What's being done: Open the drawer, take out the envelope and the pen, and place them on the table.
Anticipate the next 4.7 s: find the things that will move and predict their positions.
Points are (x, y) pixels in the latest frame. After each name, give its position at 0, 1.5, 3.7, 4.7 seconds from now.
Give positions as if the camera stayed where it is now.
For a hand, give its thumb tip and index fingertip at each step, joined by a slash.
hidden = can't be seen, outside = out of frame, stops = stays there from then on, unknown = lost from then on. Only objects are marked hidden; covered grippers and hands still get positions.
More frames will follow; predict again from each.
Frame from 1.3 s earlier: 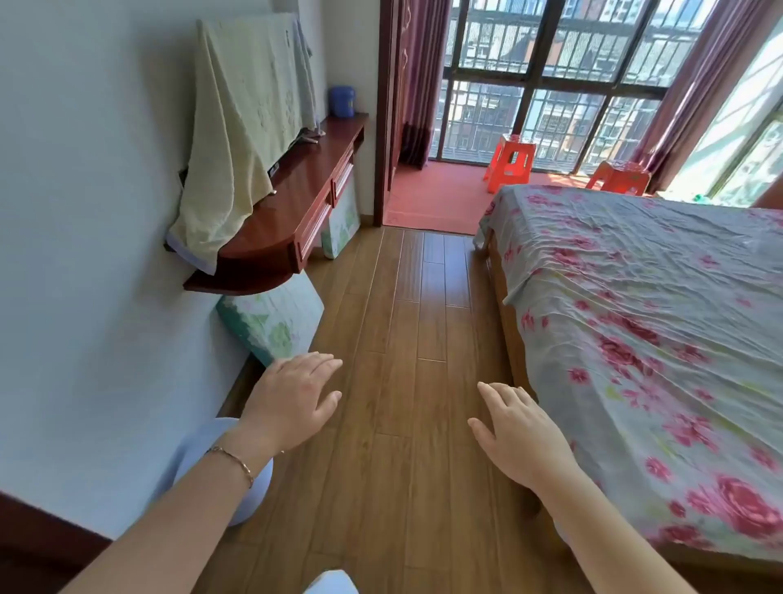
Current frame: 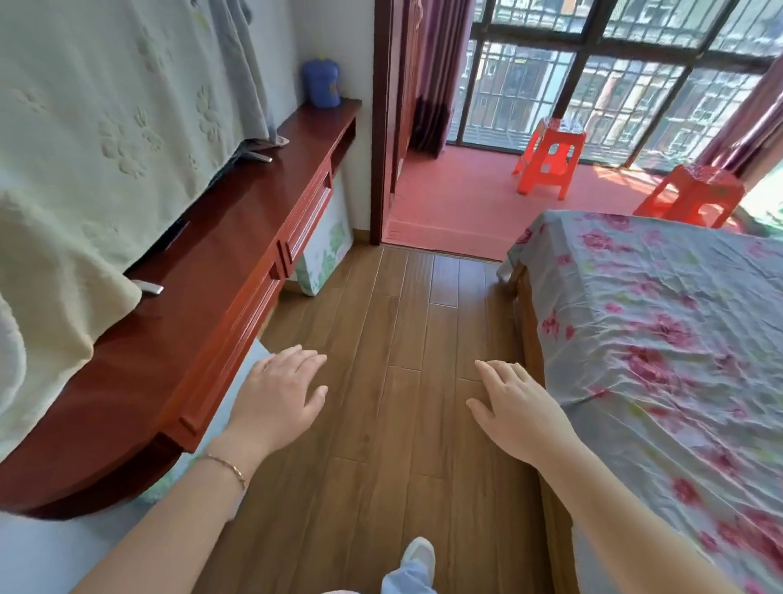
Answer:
cream envelope pouch: hidden hidden (279, 294) (284, 310)
left hand: (322, 385)/(321, 357) (219, 325)/(204, 326) (334, 322)/(347, 321) (279, 323)/(281, 318)
right hand: (465, 391)/(472, 351) (261, 266)/(238, 263) (347, 317)/(346, 328) (287, 303)/(286, 304)

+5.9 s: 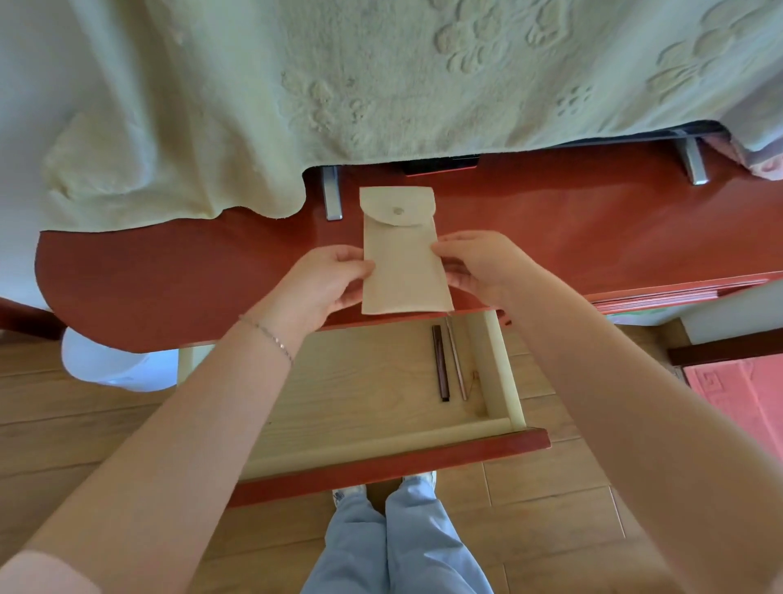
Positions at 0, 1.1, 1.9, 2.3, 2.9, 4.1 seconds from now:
cream envelope pouch: (403, 251) (383, 237) stops
dark thick pen: (440, 363) (448, 357) (430, 361) (462, 350) (448, 228) (445, 234)
thin pale pink pen: (456, 359) hidden (442, 343) (478, 335) (474, 238) (456, 240)
left hand: (373, 268)/(382, 262) (429, 363)/(425, 370) (433, 363)/(422, 371) (468, 353)/(457, 355) (449, 228)/(433, 225) (389, 371)/(373, 322)
right hand: (432, 251)/(428, 248) (448, 334)/(443, 336) (450, 357)/(453, 356) (474, 339)/(487, 343) (465, 229)/(474, 231) (414, 375)/(414, 324)

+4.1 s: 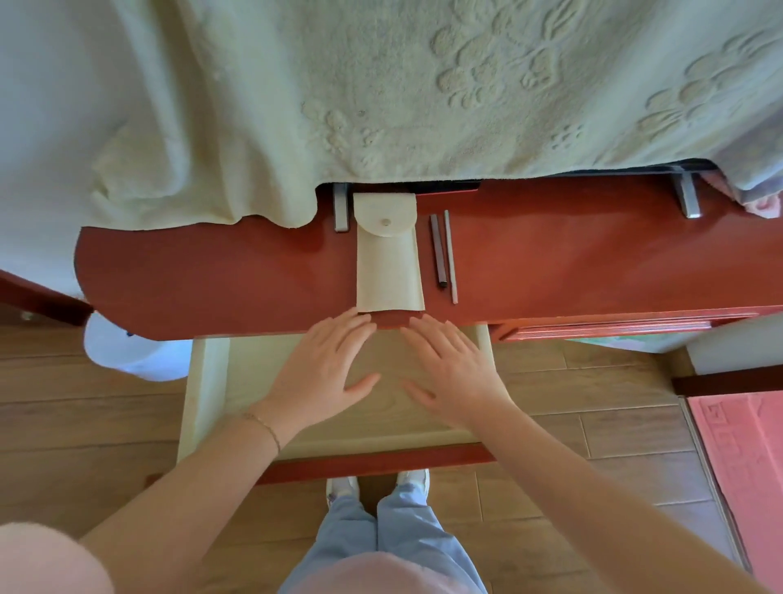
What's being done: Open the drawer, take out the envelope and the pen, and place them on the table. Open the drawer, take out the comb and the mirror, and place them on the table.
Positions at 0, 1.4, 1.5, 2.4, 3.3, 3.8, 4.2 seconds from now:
wooden drawer with red front: (349, 423) (352, 354) (353, 350) (315, 341) stops
left hand: (380, 374)/(370, 327) (321, 369)/(317, 318) (320, 356)/(320, 315) (405, 355)/(408, 330) (613, 366)/(606, 345) (635, 301)/(624, 281) (623, 312)/(609, 292)
right hand: (403, 379)/(407, 332) (383, 369)/(375, 302) (386, 357)/(374, 297) (457, 377)/(460, 328) (709, 446)/(729, 399) (733, 344)/(736, 299) (726, 323)/(701, 291)

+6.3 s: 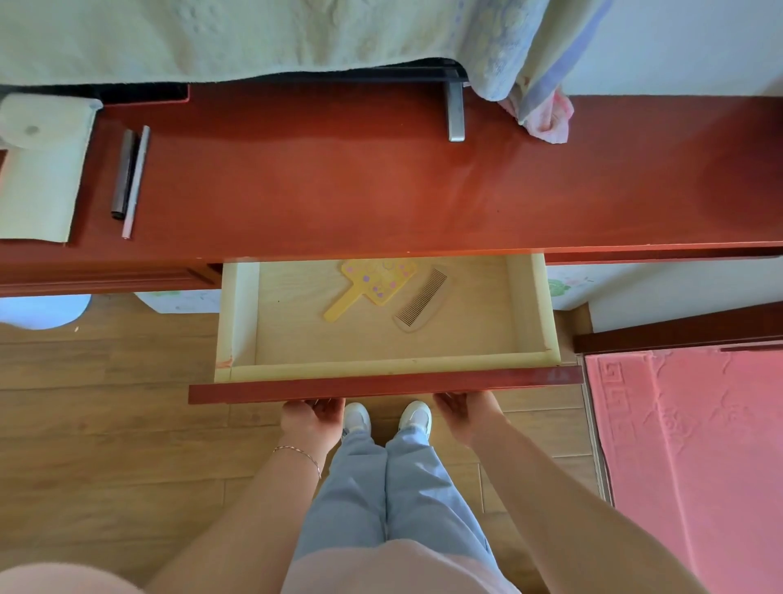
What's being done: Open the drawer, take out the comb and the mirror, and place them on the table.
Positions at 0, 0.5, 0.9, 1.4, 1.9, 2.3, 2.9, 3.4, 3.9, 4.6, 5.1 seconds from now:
yellow hand mirror: (371, 283) (371, 283) (371, 283) (371, 283) (371, 283) (374, 288) (375, 291) (380, 288) (409, 304) (242, 165) (199, 145)
cream comb: (423, 300) (423, 300) (423, 300) (423, 300) (423, 300) (423, 305) (419, 302) (431, 301) (478, 292) (314, 178) (277, 174)
left hand: (314, 388)/(323, 375) (314, 403)/(324, 386) (386, 437)/(399, 430) (372, 366)/(382, 348) (348, 294)/(336, 289) (352, 311)/(349, 295) (355, 311)/(345, 297) (356, 306)/(360, 304) (357, 306)/(370, 314) (223, 204)/(235, 206) (189, 183)/(196, 179)
right hand: (445, 391)/(446, 381) (448, 404)/(444, 393) (426, 433)/(419, 419) (424, 399)/(410, 380) (433, 303)/(449, 317) (422, 299)/(447, 308) (426, 303)/(428, 316) (443, 299)/(436, 310) (490, 286)/(484, 302) (334, 176)/(331, 191) (291, 166)/(292, 181)

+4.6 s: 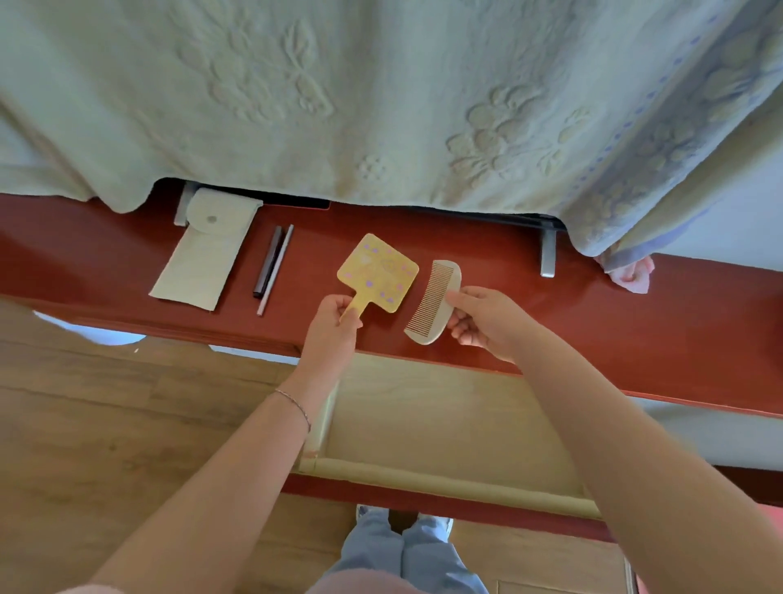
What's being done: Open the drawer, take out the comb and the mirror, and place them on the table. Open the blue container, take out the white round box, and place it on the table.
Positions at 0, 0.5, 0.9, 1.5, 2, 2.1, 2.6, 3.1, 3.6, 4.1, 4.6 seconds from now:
wooden drawer with red front: (447, 441) (447, 441) (447, 441) (447, 441) (447, 441) (447, 441) (458, 424) (460, 396) (469, 378) (498, 385) (498, 385)
yellow hand mirror: (374, 278) (337, 253) (340, 257) stops
cream comb: (434, 301) (392, 283) stops
left hand: (352, 307)/(359, 308) (321, 280)/(324, 275) (337, 289)/(331, 280) (391, 319)/(383, 304) (445, 508)/(453, 417) (442, 525)/(452, 429) (431, 498)/(442, 408) (434, 413)/(444, 350) (438, 363)/(455, 338) (486, 373)/(484, 338) (729, 430)/(716, 401)
right hand: (446, 298)/(440, 309) (402, 276)/(398, 286) (399, 272)/(403, 283) (456, 331)/(460, 317) (476, 493)/(491, 412) (474, 510)/(489, 426) (477, 504)/(496, 414) (485, 420)/(508, 352) (488, 377)/(506, 338) (506, 388)/(524, 347) outside

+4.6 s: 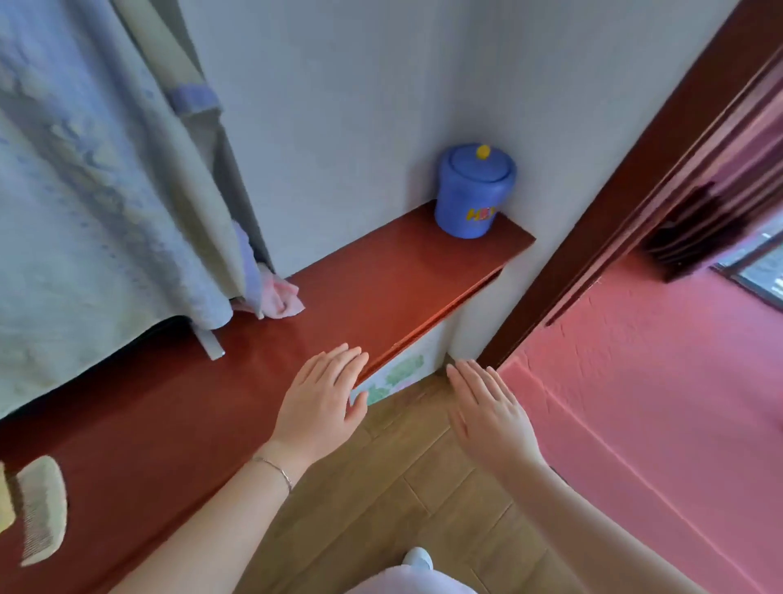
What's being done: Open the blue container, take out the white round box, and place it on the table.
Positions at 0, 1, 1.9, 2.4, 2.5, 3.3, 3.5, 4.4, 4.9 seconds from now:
blue lid with yellow knob: (478, 162) (478, 162) (485, 157) (483, 141) (476, 136) (417, 230) (416, 239) (433, 236) (433, 236)
left hand: (364, 384)/(361, 362) (453, 196)/(446, 187) (486, 154)/(478, 155) (477, 134)/(470, 135) (468, 130)/(461, 128) (416, 229)/(407, 232) (416, 242)/(408, 241) (476, 171)/(469, 176) (479, 176)/(474, 182)
right hand: (455, 403)/(453, 374) (509, 205)/(517, 192) (496, 171)/(508, 145) (495, 173)/(508, 148) (492, 174)/(510, 147) (494, 187)/(511, 152) (493, 187)/(511, 151) (493, 179)/(510, 150) (497, 176)/(510, 150)

